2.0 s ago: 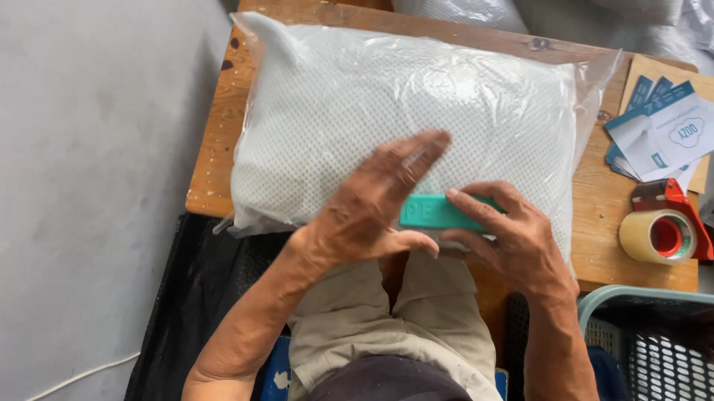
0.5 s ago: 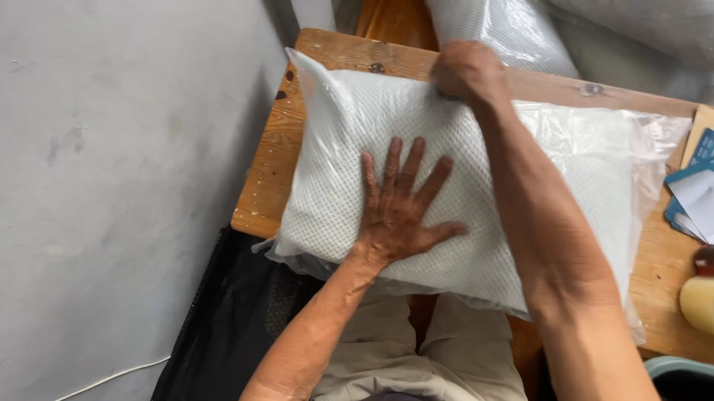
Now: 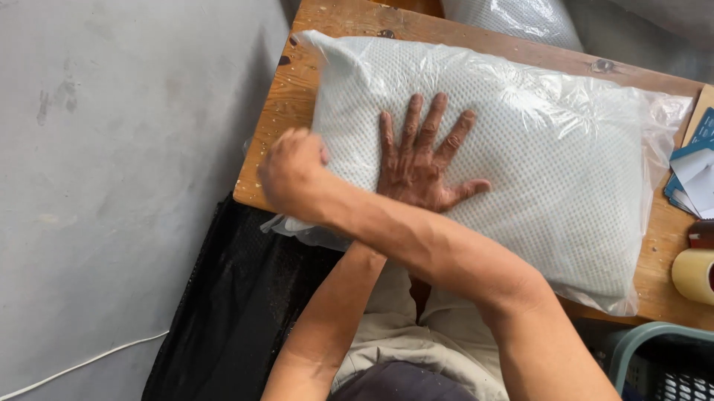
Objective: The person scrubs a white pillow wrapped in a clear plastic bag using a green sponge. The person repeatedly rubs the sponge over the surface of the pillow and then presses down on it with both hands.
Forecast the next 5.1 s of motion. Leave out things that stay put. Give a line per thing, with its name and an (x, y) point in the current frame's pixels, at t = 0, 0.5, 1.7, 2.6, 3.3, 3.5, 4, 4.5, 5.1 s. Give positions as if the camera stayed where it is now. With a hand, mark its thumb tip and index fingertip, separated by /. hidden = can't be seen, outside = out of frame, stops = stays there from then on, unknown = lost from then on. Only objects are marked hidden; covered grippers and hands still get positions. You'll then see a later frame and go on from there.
white pillow in clear plastic bag: (480, 167) (478, 157) (504, 159) (490, 160) (511, 155) (511, 151) (502, 140) stops
green sponge: (498, 92) (543, 137) (616, 213) (675, 199) (668, 211) stops
left hand: (489, 187)/(472, 113) (454, 141)/(455, 98) (432, 117)/(416, 86) (409, 145)/(398, 87) (467, 119)/(445, 37) (521, 137)/(513, 66) (540, 111)/(509, 63) (499, 128)/(478, 68) (507, 98)/(479, 52)
right hand: (284, 167)/(296, 159) (530, 153)/(561, 120) (582, 219)/(637, 197) (649, 202)/(686, 180) (668, 159)/(700, 133) (537, 129)/(566, 82) (528, 108)/(540, 84) (497, 130)/(539, 85) (512, 98)/(538, 67)

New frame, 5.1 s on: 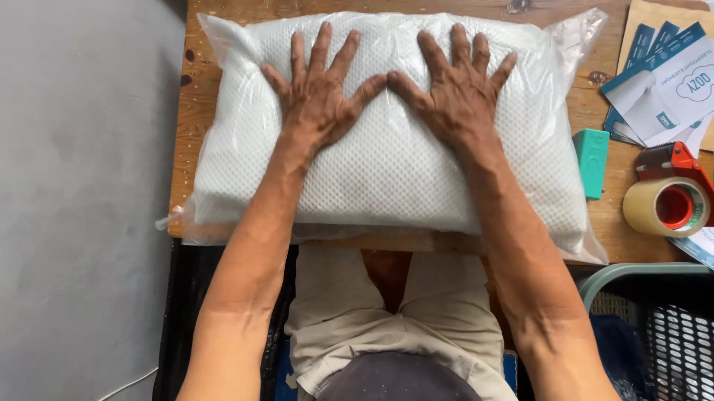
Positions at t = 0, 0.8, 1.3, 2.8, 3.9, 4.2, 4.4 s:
white pillow in clear plastic bag: (390, 125) (393, 144) (398, 143) (400, 140) (401, 146) (403, 139) (404, 137)
left hand: (382, 81)/(354, 33) (373, 151)/(353, 98) (376, 154)/(355, 101) (382, 70)/(380, 31) (401, 112)/(388, 59) (401, 74)/(389, 38) (456, 119)/(456, 63)
right hand: (392, 79)/(423, 35) (388, 159)/(437, 97) (389, 158)/(438, 97) (390, 75)/(416, 44) (407, 110)/(459, 45) (425, 75)/(451, 47) (453, 122)/(491, 66)

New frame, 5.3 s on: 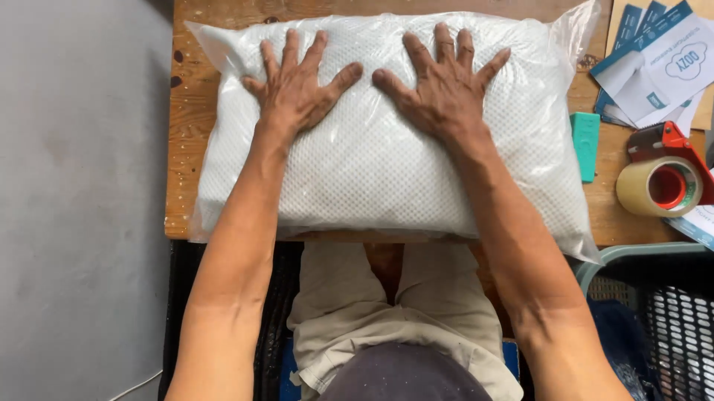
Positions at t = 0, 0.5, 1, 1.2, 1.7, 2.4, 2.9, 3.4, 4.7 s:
white pillow in clear plastic bag: (393, 125) (390, 126) (387, 124) (394, 125) (390, 118) (393, 122) (392, 117) (398, 121) (407, 117)
left hand: (358, 69)/(318, 32) (348, 69)/(304, 25) (328, 73)/(294, 30) (317, 85)/(286, 34) (303, 111)/(268, 57) (307, 140)/(266, 71) (311, 119)/(260, 53) (395, 144)/(371, 87) (402, 102)/(379, 51)
right hand: (374, 76)/(405, 36) (373, 82)/(406, 29) (372, 86)/(404, 34) (379, 86)/(408, 33) (375, 80)/(407, 29) (434, 147)/(481, 77) (435, 134)/(481, 68) (384, 149)/(426, 86) (467, 103)/(486, 53)

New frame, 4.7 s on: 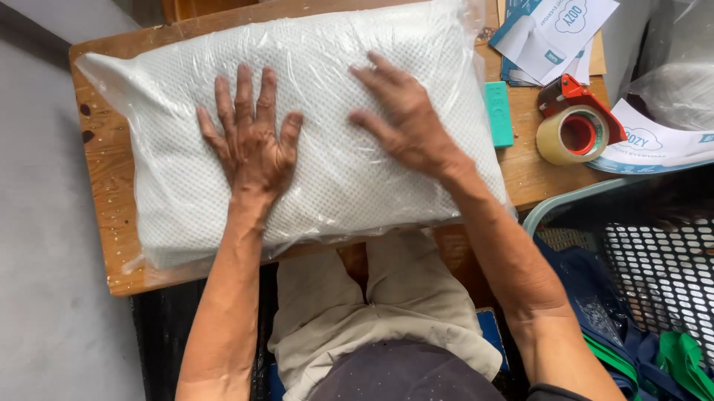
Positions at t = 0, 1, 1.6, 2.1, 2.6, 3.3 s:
white pillow in clear plastic bag: (310, 131) (320, 153) (264, 169) (263, 181) (275, 172) (302, 146)
green sponge: (498, 114) hidden hidden hidden (500, 79) (500, 79)
left hand: (299, 119)/(268, 75) (301, 126)/(262, 81) (241, 182)/(162, 158) (206, 237)/(138, 217) (198, 239)/(132, 212) (230, 177)/(141, 130)

